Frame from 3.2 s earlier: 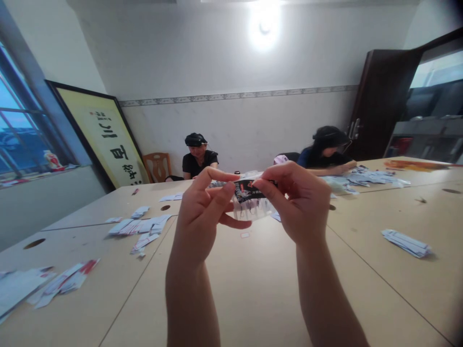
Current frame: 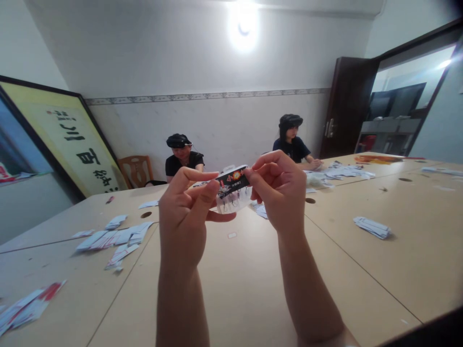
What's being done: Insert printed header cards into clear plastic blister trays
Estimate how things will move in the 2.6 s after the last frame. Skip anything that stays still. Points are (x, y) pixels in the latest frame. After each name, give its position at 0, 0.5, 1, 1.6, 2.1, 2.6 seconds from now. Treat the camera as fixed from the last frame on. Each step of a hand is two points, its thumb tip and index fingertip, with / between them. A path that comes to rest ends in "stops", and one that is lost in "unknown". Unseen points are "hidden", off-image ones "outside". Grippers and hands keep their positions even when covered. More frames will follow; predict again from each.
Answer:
clear plastic blister tray with black header card: (234, 190) (235, 192) (232, 192) (222, 190) (202, 210) (194, 218)
left hand: (222, 181)/(216, 183) (219, 183)/(215, 183) (226, 185)/(213, 182) (213, 190)/(207, 178) unknown
right hand: (246, 170)/(256, 174) (246, 175)/(254, 166) (245, 163)/(242, 176) (232, 190)/(224, 171) (228, 214)/(223, 193) (239, 201)/(236, 181)

